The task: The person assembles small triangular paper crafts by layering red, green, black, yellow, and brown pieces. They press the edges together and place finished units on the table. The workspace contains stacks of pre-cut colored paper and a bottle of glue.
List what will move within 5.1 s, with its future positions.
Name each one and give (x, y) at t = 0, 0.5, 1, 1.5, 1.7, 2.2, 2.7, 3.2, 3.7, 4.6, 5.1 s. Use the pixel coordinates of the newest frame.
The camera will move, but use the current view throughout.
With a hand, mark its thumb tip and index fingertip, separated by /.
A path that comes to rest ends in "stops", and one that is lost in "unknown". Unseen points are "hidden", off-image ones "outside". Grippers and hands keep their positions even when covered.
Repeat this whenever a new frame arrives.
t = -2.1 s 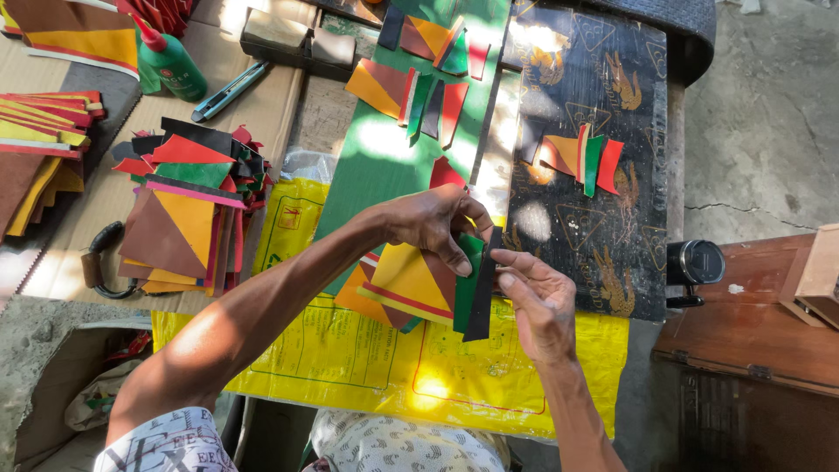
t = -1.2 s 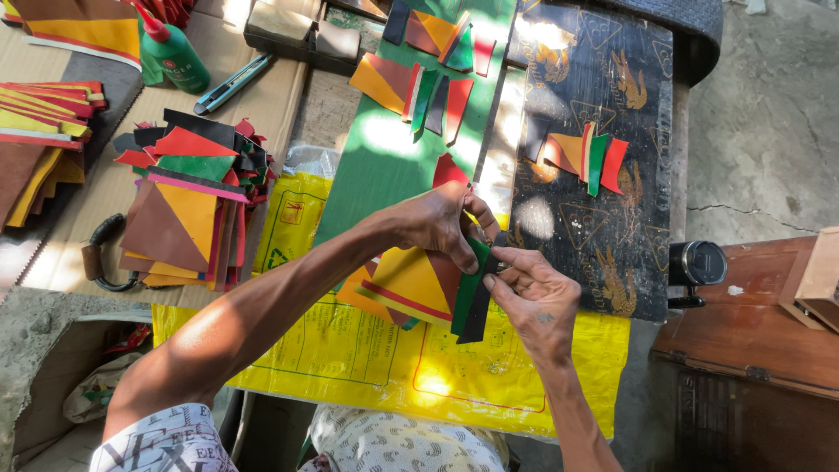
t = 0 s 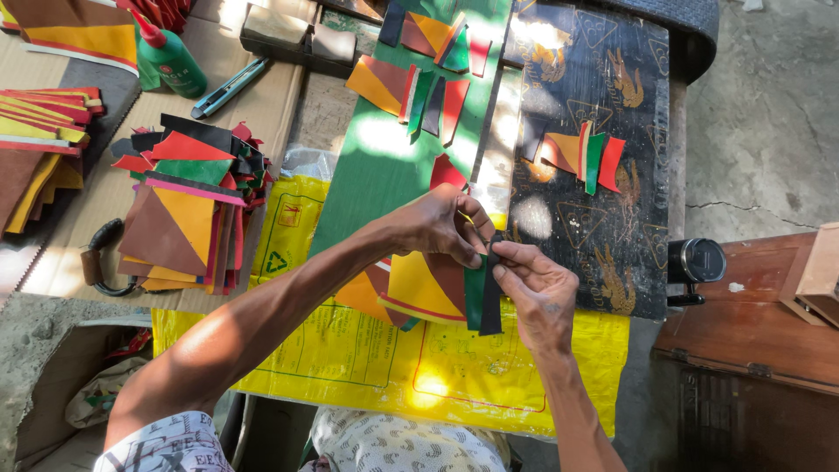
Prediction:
yellow, brown, green and black patchwork panel: (438, 283) (431, 287) (428, 288) (430, 279) (429, 274) (431, 202) (367, 181) (373, 174) (382, 183) (391, 192) (413, 189)
red tapered piece: (446, 172) (446, 172) (446, 172) (446, 172) (446, 172) (446, 172) (446, 172) (455, 158) (465, 186) (533, 205) (530, 201)
left hand: (475, 266)/(485, 242) (475, 263)/(478, 236) (476, 261)/(472, 236) (473, 256)/(468, 232) (474, 245)/(470, 230) (432, 314)/(438, 285) (397, 220)/(390, 190) (397, 219)/(394, 189) (415, 227)/(406, 200) (437, 239)/(432, 211) (449, 248)/(446, 218)
right hand: (498, 270)/(500, 244) (495, 269)/(501, 247) (492, 270)/(497, 250) (487, 267)/(478, 270) (479, 262)/(479, 272) (493, 221)/(489, 215) (462, 222)/(464, 217) (451, 209)/(461, 200) (475, 236)/(468, 214) (486, 256)/(494, 220) (479, 262)/(490, 212)

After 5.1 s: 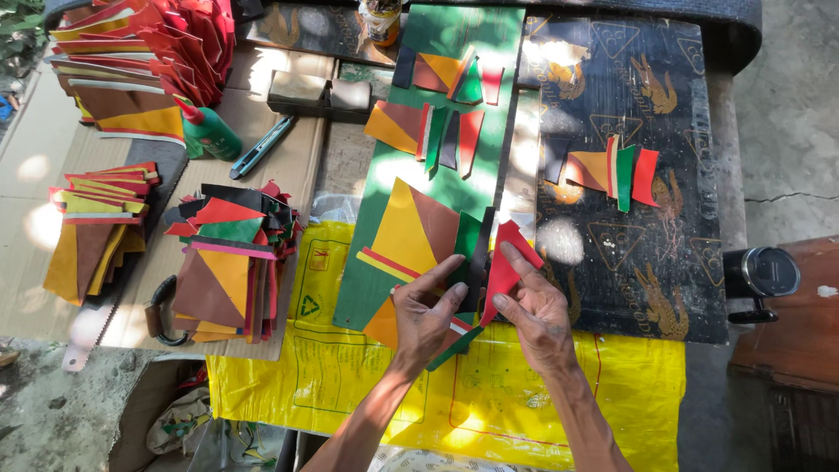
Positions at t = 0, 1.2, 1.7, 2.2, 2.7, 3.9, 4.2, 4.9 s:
red tapered piece: (507, 265) (498, 259) (490, 262) (489, 263) (492, 263) (487, 262) (486, 262) (494, 262)
left hand: (465, 288)/(460, 258) (445, 278)/(464, 255) (428, 280)/(459, 263) (474, 304)/(461, 258) stops

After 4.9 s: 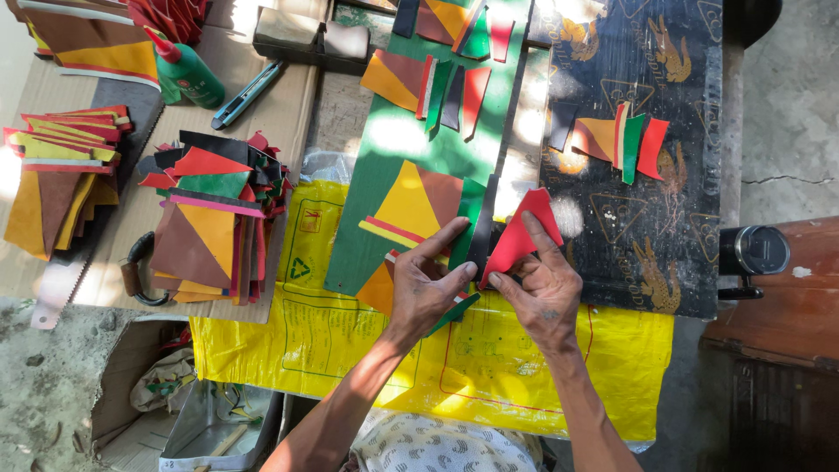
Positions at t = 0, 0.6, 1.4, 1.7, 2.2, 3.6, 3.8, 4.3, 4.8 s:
yellow, brown, green and black patchwork panel: (427, 208) (430, 206) (433, 205) (433, 208) (433, 209) (430, 208) (430, 209) (435, 209) (430, 280)
red tapered piece: (522, 231) (519, 233) (516, 242) (510, 243) (509, 245) (505, 249) (505, 250) (508, 249) (521, 268)
left hand: (474, 268)/(463, 221) (475, 264)/(468, 225) (483, 267)/(468, 228) (471, 259)/(465, 229) (471, 261)/(466, 231) (473, 260)/(464, 235) (474, 262)/(466, 237) (469, 260)/(466, 234) (466, 271)/(495, 169)
right hand: (493, 277)/(528, 213) (496, 273)/(522, 216) (502, 273)/(520, 227) (496, 272)/(512, 230) (495, 272)/(513, 230) (497, 260)/(509, 231) (496, 261)/(507, 234) (488, 261)/(508, 231) (504, 294)/(519, 253)

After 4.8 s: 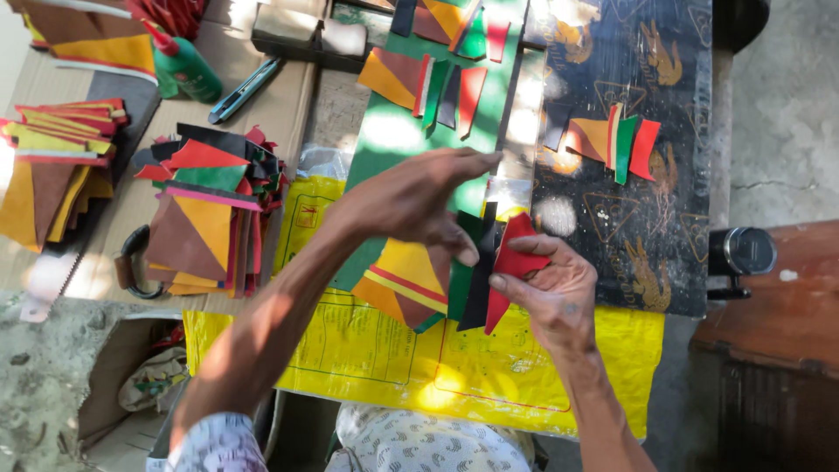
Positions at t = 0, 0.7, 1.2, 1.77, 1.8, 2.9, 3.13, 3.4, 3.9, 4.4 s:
red tapered piece: (514, 258) (503, 264) (498, 263) (494, 271) (493, 272) (495, 281) stops
left hand: (461, 258)/(491, 160) (467, 273)/(487, 246) (464, 275)/(473, 245) (471, 280)/(495, 236) (470, 281)/(496, 238) (472, 272)/(487, 246) (472, 271)/(488, 245) (474, 270)/(485, 245) (474, 262)/(485, 241) (477, 257)/(486, 237)
right hand: (497, 283)/(513, 243) (495, 279)/(502, 242) (488, 280)/(493, 243) (487, 283)/(491, 257) (487, 283)/(490, 260) (491, 274)/(497, 246) (491, 275)/(497, 249) (489, 273)/(496, 248) (493, 271)/(500, 242) (494, 266)/(501, 243)

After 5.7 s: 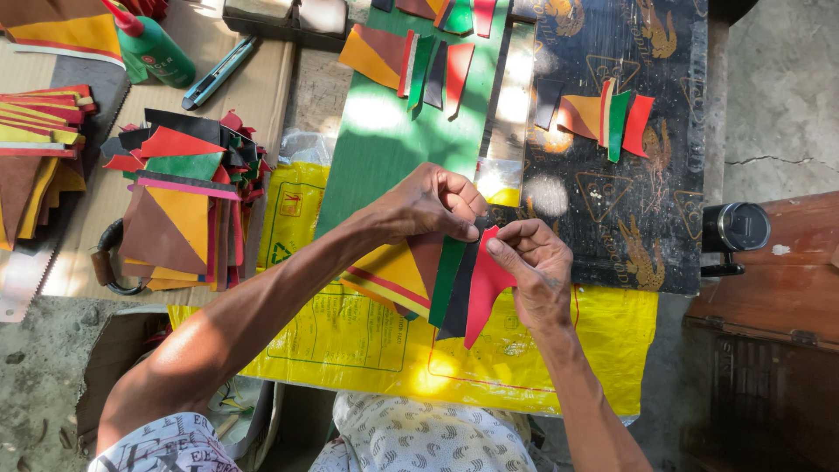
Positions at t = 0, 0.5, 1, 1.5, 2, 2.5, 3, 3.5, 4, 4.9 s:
yellow, brown, green and black patchwork panel: (416, 269) (416, 270) (415, 272) (417, 270) (425, 271) (423, 267) (425, 257) (434, 254) (438, 250) (451, 241)
red tapered piece: (489, 278) (488, 278) (487, 281) (489, 276) (501, 260) (499, 253) (506, 244) (513, 232) (518, 233) (525, 209)
left hand: (471, 237)/(476, 219) (468, 245)/(483, 216) (468, 252)/(482, 222) (471, 251)/(478, 219) (477, 246)/(487, 214) (467, 257)/(493, 216) (473, 244)/(497, 198) (478, 234)/(501, 189) (482, 236)/(508, 193) (493, 216)/(503, 175)
right hand: (493, 246)/(503, 234) (493, 249)/(503, 236) (487, 253)/(506, 226) (486, 248)/(509, 220) (487, 249)/(510, 218) (484, 260)/(505, 211) (518, 244)/(510, 218) (495, 245)/(497, 246) (512, 235)/(505, 219) (527, 226)/(517, 212)

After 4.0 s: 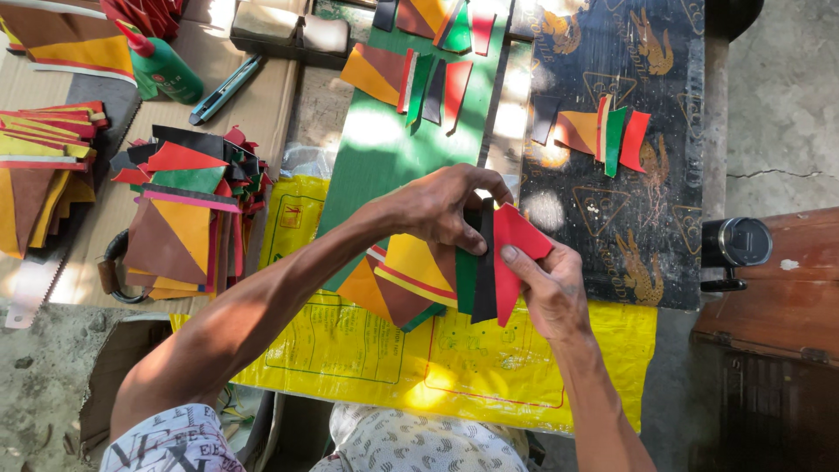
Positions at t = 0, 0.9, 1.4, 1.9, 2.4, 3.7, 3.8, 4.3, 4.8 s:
yellow, brown, green and black patchwork panel: (435, 266) (448, 258) (457, 250) (460, 239) (465, 237) (456, 235) stops
red tapered piece: (514, 249) (520, 225) (496, 186) (465, 164) (468, 165) (457, 159) stops
left hand: (478, 253)/(504, 210) (489, 233)/(498, 192) (488, 203)/(481, 167) (451, 183)/(449, 177) (424, 160)/(436, 181) (445, 203)/(450, 182) (445, 203)/(450, 181) (445, 201)/(447, 182) (446, 203)/(445, 188)
right hand: (507, 251)/(502, 235) (523, 243)/(513, 228) (506, 221)/(505, 213) (504, 225)/(505, 195) (540, 198)/(518, 194) (525, 196)/(510, 187) (526, 190)/(509, 181) (519, 177)/(509, 191) (518, 175)/(510, 197)

